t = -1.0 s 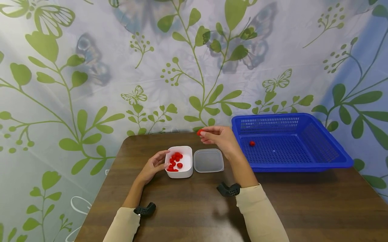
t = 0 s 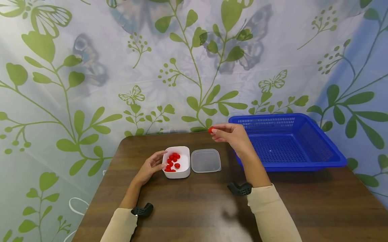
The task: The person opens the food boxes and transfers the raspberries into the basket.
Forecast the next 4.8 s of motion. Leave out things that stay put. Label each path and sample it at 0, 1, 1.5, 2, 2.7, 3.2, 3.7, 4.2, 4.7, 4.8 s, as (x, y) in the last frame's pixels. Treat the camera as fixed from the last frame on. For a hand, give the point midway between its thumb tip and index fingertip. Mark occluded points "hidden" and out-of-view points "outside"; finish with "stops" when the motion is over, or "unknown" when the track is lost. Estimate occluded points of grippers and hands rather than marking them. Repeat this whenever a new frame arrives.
red raspberry: (211, 130) (236, 132) (247, 134) (251, 135) (253, 142) (254, 149) (254, 153) stops
right hand: (215, 130) (242, 131) (252, 134) (256, 135) (258, 142) (259, 150) (259, 153) (259, 154) (261, 151) (261, 150)

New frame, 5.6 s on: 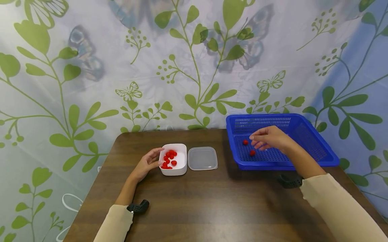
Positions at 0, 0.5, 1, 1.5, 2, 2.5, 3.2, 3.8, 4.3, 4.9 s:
right hand: (254, 138) (253, 136) (243, 139) (226, 145) (210, 152) (200, 154) (186, 154) (178, 156) (174, 159) (175, 162)

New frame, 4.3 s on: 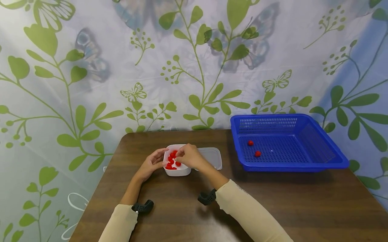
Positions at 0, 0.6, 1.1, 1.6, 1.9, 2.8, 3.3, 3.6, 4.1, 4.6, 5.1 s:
red raspberry: (178, 164) (178, 164) (178, 164) (178, 164) (178, 164) (174, 158) (179, 156) (182, 157) (188, 157) (199, 154) (211, 150)
right hand: (178, 160) (180, 163) (180, 161) (178, 162) (178, 163) (176, 158) (180, 156) (184, 157) (191, 157) (201, 154) (214, 150)

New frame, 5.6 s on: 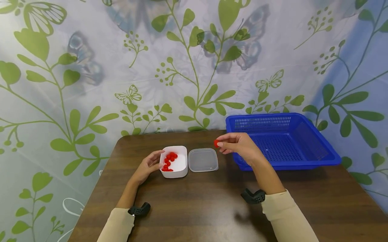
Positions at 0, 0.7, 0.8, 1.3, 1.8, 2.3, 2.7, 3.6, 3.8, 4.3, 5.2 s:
red raspberry: (217, 143) (230, 137) (231, 136) (239, 134) (243, 133) (249, 132) (254, 134) (258, 139) (258, 140) (257, 141) (258, 148)
right hand: (220, 143) (234, 136) (235, 135) (243, 132) (248, 132) (255, 131) (259, 133) (262, 138) (262, 139) (260, 141) (262, 148)

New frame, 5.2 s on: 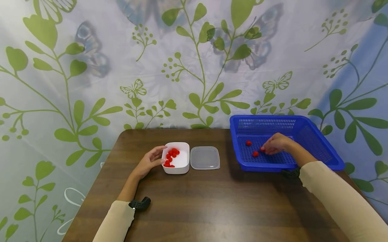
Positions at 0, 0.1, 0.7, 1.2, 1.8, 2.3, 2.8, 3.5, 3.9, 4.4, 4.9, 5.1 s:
right hand: (266, 150) (266, 150) (267, 151) (267, 147) (263, 142) (260, 140) (254, 139) (244, 138) (235, 140) (223, 142) (213, 144) (210, 145)

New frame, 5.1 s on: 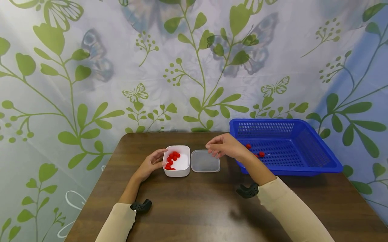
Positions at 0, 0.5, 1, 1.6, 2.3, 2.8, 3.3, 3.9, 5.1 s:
right hand: (210, 147) (202, 150) (191, 151) (180, 157) (175, 162) (174, 166) (174, 167) (175, 168) (173, 164)

